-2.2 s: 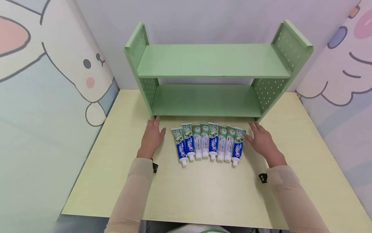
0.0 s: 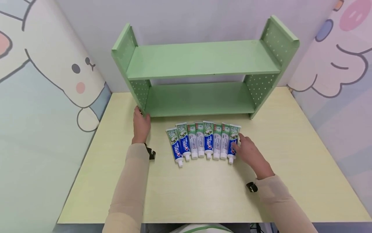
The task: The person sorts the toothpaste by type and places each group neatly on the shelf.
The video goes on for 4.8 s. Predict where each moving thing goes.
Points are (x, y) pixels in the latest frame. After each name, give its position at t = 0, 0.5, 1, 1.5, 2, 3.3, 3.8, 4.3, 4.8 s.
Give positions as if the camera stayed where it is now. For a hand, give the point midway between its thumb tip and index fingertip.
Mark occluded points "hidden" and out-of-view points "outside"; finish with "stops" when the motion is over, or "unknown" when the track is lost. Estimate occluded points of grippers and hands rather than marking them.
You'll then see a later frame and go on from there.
right hand: (238, 139) (238, 141) (236, 144) (234, 145) (235, 145) (234, 146) (237, 144) stops

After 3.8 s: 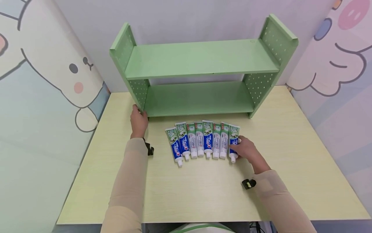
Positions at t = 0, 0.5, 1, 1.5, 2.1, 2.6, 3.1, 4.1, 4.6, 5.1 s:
blue and green Crest toothpaste tube: (234, 143) (234, 143) (234, 142) (234, 143) (235, 143) (235, 142) (236, 140) (237, 134) (238, 130) (238, 125)
right hand: (236, 143) (236, 143) (236, 142) (236, 142) (237, 142) (237, 141) (238, 139) (239, 132) (240, 128) (240, 123)

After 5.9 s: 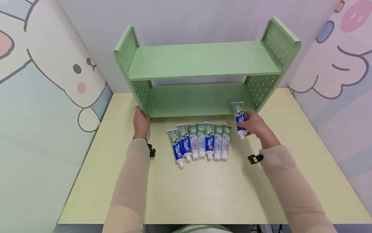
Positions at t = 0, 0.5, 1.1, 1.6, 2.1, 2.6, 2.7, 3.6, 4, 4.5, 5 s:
blue and green Crest toothpaste tube: (240, 120) (240, 116) (239, 112) (239, 108) (238, 105) (238, 103) stops
right hand: (241, 119) (242, 114) (241, 110) (241, 105) (241, 102) (242, 100) stops

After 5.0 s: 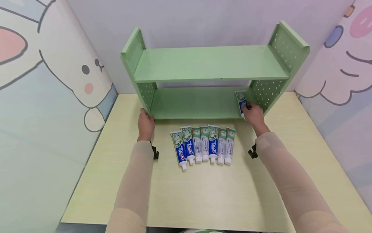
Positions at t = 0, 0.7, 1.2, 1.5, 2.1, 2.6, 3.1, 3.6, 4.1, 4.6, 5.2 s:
right hand: (248, 102) (250, 103) (250, 107) (249, 110) (249, 115) (248, 120) (243, 129) (239, 133) (237, 137) (236, 140) (231, 145)

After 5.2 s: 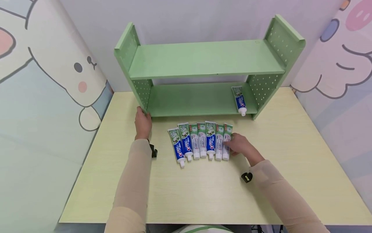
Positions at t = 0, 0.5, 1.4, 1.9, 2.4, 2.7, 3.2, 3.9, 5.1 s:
white and green toothpaste tube: (227, 142) (227, 142) (227, 142) (229, 141) (229, 142) (230, 142) (230, 141) (230, 139) (232, 134)
right hand: (229, 142) (227, 145) (230, 142) (231, 143) (232, 142) (232, 143) (232, 142) (232, 140) (235, 135)

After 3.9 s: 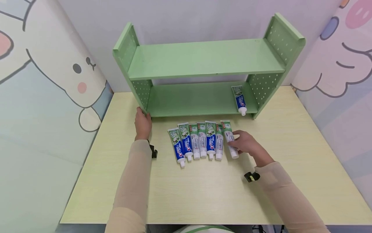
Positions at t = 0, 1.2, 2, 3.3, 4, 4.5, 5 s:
white and green toothpaste tube: (230, 139) (232, 134) (238, 126) (252, 106) (259, 94) (264, 83) (265, 77)
right hand: (232, 140) (235, 135) (241, 127) (255, 106) (262, 93) (266, 83) (268, 76)

